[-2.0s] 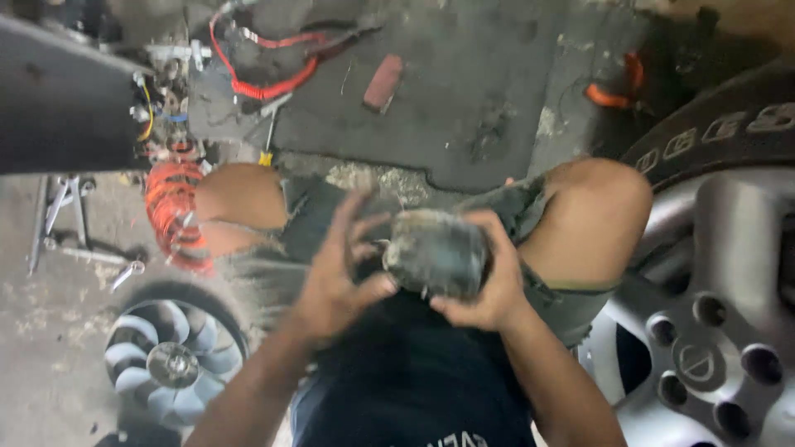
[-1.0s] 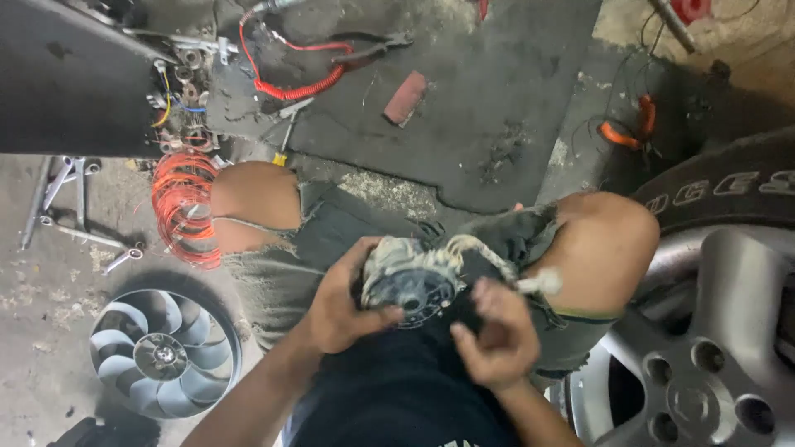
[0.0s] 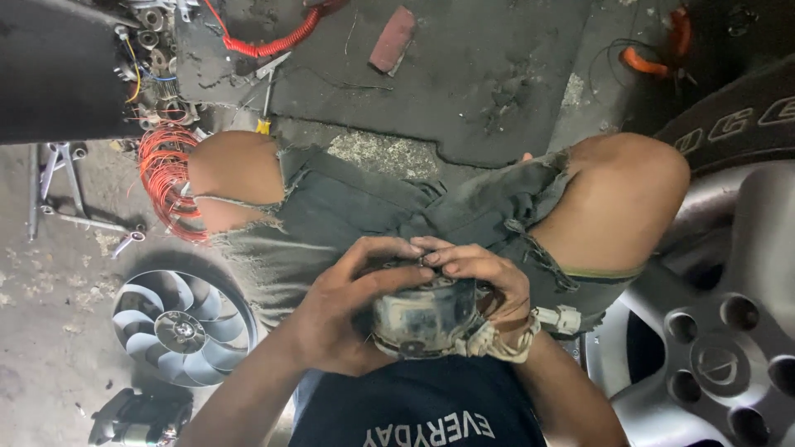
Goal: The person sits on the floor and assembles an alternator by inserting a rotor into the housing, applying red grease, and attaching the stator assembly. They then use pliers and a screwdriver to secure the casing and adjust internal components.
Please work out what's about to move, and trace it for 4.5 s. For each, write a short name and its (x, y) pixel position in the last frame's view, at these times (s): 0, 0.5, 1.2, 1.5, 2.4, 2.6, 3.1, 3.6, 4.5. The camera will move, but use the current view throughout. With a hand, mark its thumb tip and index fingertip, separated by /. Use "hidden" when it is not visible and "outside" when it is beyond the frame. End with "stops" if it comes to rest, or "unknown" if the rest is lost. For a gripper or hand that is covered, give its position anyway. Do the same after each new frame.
round metal alternator with wire connector: (425, 313) (425, 312) (505, 315) (508, 298) (496, 300) (507, 310) (514, 350) (522, 352) (521, 351)
orange-handled needle-nose pliers: (668, 65) (668, 65) (668, 65) (662, 65) (519, 106) (521, 141) (471, 312) (475, 314) (320, 102)
left hand: (418, 350)/(426, 276) (420, 348)/(429, 268) (574, 104)/(577, 86) (623, 75)/(628, 74) (518, 122)/(511, 90) (511, 170)/(527, 122) (453, 322)/(473, 301) (452, 312)/(462, 302) (321, 107)/(318, 94)
right hand: (489, 327)/(451, 271) (479, 322)/(447, 267) (490, 348)/(506, 281) (499, 328)/(501, 268) (491, 325)/(496, 258) (504, 336)/(510, 271) (506, 370)/(520, 309) (513, 368)/(521, 304) (522, 362)/(528, 302)

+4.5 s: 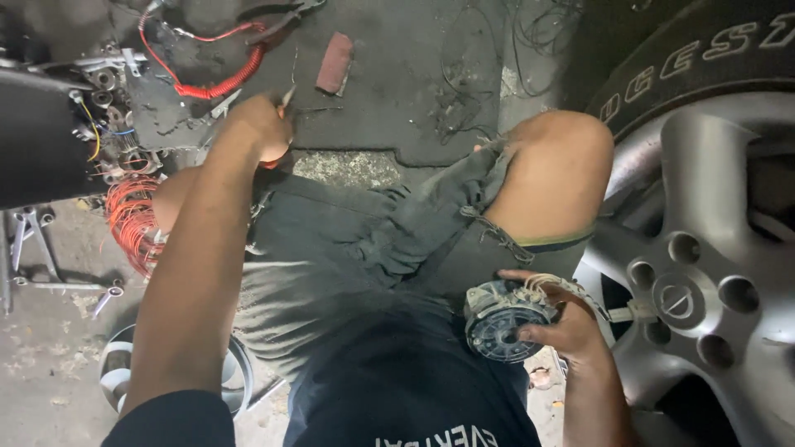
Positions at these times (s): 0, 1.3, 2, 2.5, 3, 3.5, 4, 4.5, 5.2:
round metal alternator with wire connector: (508, 323) (521, 291) (525, 290) (516, 289) (496, 242) (440, 193) (433, 199) (437, 198) (434, 191)
orange-handled needle-nose pliers: (280, 124) (438, 286) (377, 246) (300, 142) (367, 229) (393, 266) (390, 265) (401, 268) (392, 259)
left hand: (282, 129)/(278, 119) (429, 302)/(450, 269) (384, 265)/(380, 246) (315, 151)/(305, 131) (374, 249)/(373, 213) (390, 286)/(411, 248) (384, 281)/(390, 259) (394, 291)/(400, 255) (385, 275)/(393, 254)
right hand: (510, 333)/(506, 276) (542, 296)/(539, 255) (545, 289)/(543, 254) (538, 290)/(544, 253) (512, 242)/(513, 225) (446, 184)/(469, 177) (435, 190)/(449, 171) (454, 186)/(457, 165) (442, 189)/(453, 175)

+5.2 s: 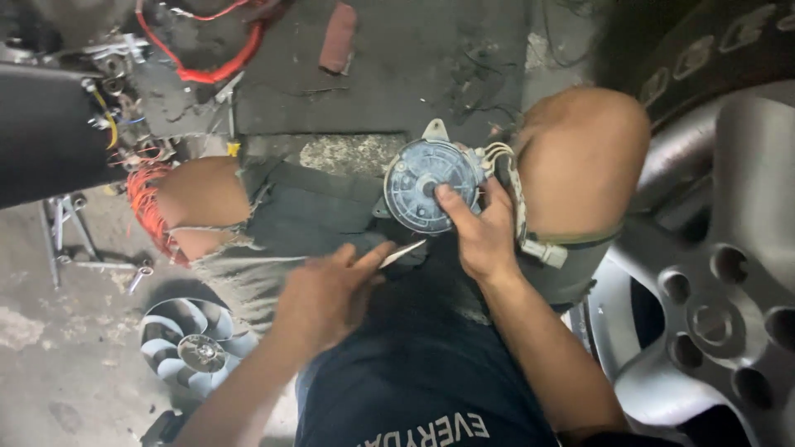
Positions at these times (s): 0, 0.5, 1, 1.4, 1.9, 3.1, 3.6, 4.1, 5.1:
round metal alternator with wire connector: (432, 185) (442, 177) (408, 200) (394, 229) (385, 267) (401, 210) (414, 195) (420, 193) (369, 253)
orange-handled needle-nose pliers: (380, 262) (349, 258) (272, 137) (276, 147) (329, 245) (271, 91) (367, 245) (366, 242) (320, 217)
left hand: (377, 275)/(389, 251) (344, 279)/(352, 250) (281, 161)/(273, 124) (280, 177)/(283, 120) (297, 299)/(339, 242) (285, 86)/(273, 86) (369, 256)/(362, 220) (382, 251)/(369, 223) (340, 249)/(342, 205)
right hand: (439, 184)/(455, 165) (444, 171)/(453, 168) (401, 208)/(442, 158) (392, 230)/(411, 175) (380, 265)/(375, 221) (407, 205)/(408, 176) (422, 193)/(431, 156) (428, 191)/(439, 157) (380, 301)/(350, 290)

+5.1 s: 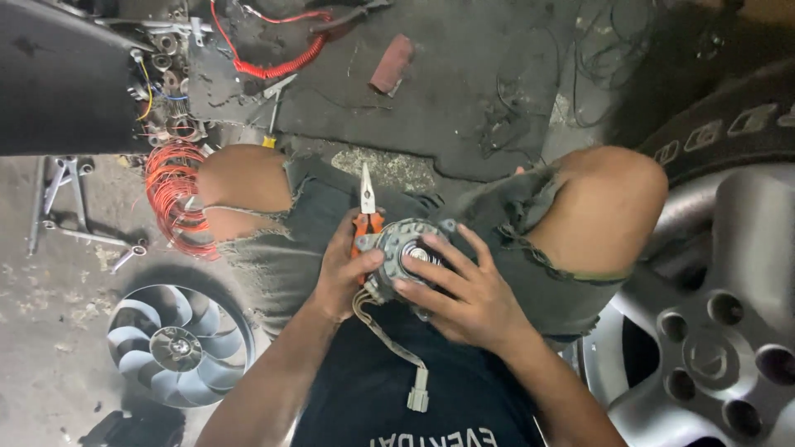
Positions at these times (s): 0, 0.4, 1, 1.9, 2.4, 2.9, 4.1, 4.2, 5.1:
round metal alternator with wire connector: (412, 258) (427, 273) (478, 270) (460, 246) (461, 253) (460, 244) (358, 259) (361, 268) (363, 267)
orange-handled needle-nose pliers: (368, 219) (387, 236) (408, 123) (350, 232) (414, 232) (394, 162) stops
black-handled cutting pliers: (354, 14) (354, 14) (354, 14) (354, 14) (354, 14) (354, 14) (250, 307) (266, 314) (229, 260)
left hand: (387, 250)/(386, 212) (424, 297)/(402, 217) (414, 132)/(411, 109) (382, 248)/(361, 216) (403, 242)/(403, 214) (346, 50)/(346, 32) (256, 324)/(260, 274) (281, 318)/(276, 271) (258, 303)/(202, 259)
right hand: (417, 305)/(396, 289) (465, 270)/(436, 248) (467, 299)/(487, 243) (441, 269)/(466, 222) (445, 272)/(465, 229) (446, 264)/(461, 222) (358, 276)/(361, 237) stops

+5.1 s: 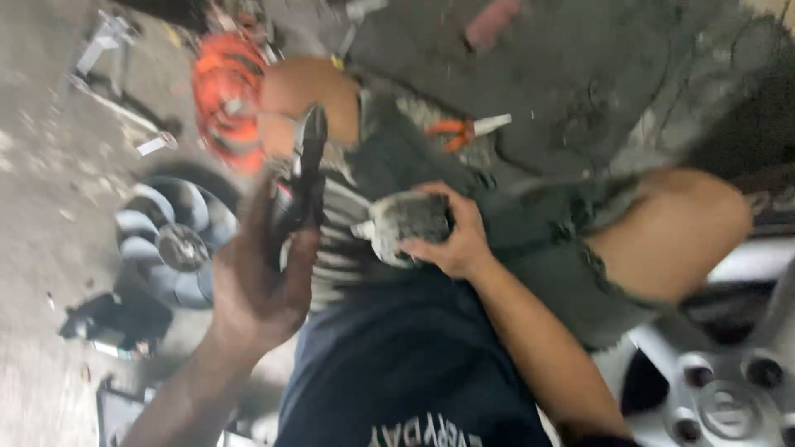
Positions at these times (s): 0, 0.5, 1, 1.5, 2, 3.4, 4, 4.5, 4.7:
round metal alternator with wire connector: (410, 227) (399, 262) (398, 266) (399, 270) (397, 272) (399, 264) (415, 254) (407, 261) (401, 275)
black-handled cutting pliers: (301, 180) (312, 263) (323, 270) (332, 271) (338, 273) (331, 262) (310, 239) (309, 261) (316, 261)
left hand: (311, 233)/(263, 171) (281, 277)/(302, 250) (263, 266)/(300, 232) (248, 263)/(305, 219) (286, 232)/(310, 217) (303, 248)/(310, 245) (296, 258)/(305, 233) (338, 278)/(340, 260) (353, 280)/(341, 269)
right hand: (402, 239)/(413, 197) (393, 292)/(381, 245) (391, 300)/(380, 251) (393, 304)/(382, 254) (394, 305)/(379, 256) (388, 287)/(390, 248) (406, 275)/(402, 233) (423, 289)/(414, 220) (400, 305)/(403, 244)

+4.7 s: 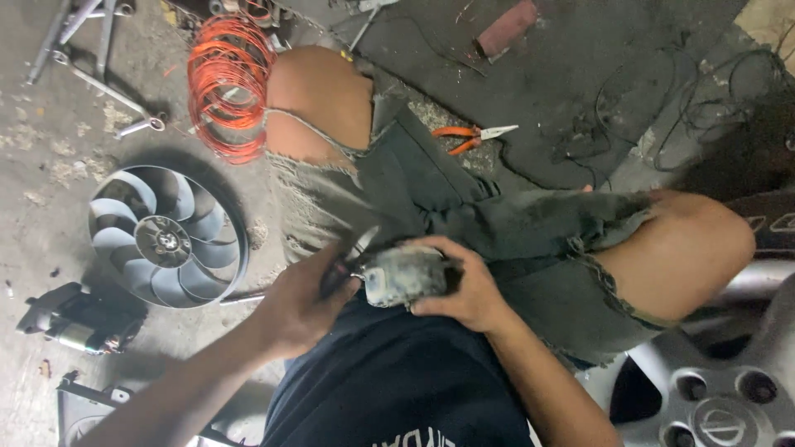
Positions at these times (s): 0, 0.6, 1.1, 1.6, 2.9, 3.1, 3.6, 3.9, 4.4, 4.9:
round metal alternator with wire connector: (407, 276) (433, 284) (420, 278) (424, 282) (428, 284) (428, 284) (425, 274) (425, 274) (424, 268) (432, 266)
black-handled cutting pliers: (344, 263) (382, 288) (370, 295) (333, 287) (373, 228) (380, 227) (370, 222) (374, 219) (373, 214) (386, 209)
left hand: (359, 279)/(344, 267) (388, 301)/(398, 258) (366, 319)/(364, 286) (350, 319)/(342, 276) (338, 229)/(374, 198) (368, 212)/(368, 210) (375, 222)/(369, 221) (382, 216)/(357, 218) (378, 215)/(365, 217) (395, 198)/(387, 199)
right hand: (407, 308)/(410, 244) (415, 321)/(434, 257) (404, 314)/(421, 251) (408, 316)/(423, 256) (415, 315)/(415, 252) (412, 314)/(414, 252) (408, 304)/(418, 244) (406, 302)/(418, 245) (407, 296)/(424, 241) (413, 291)/(436, 237)

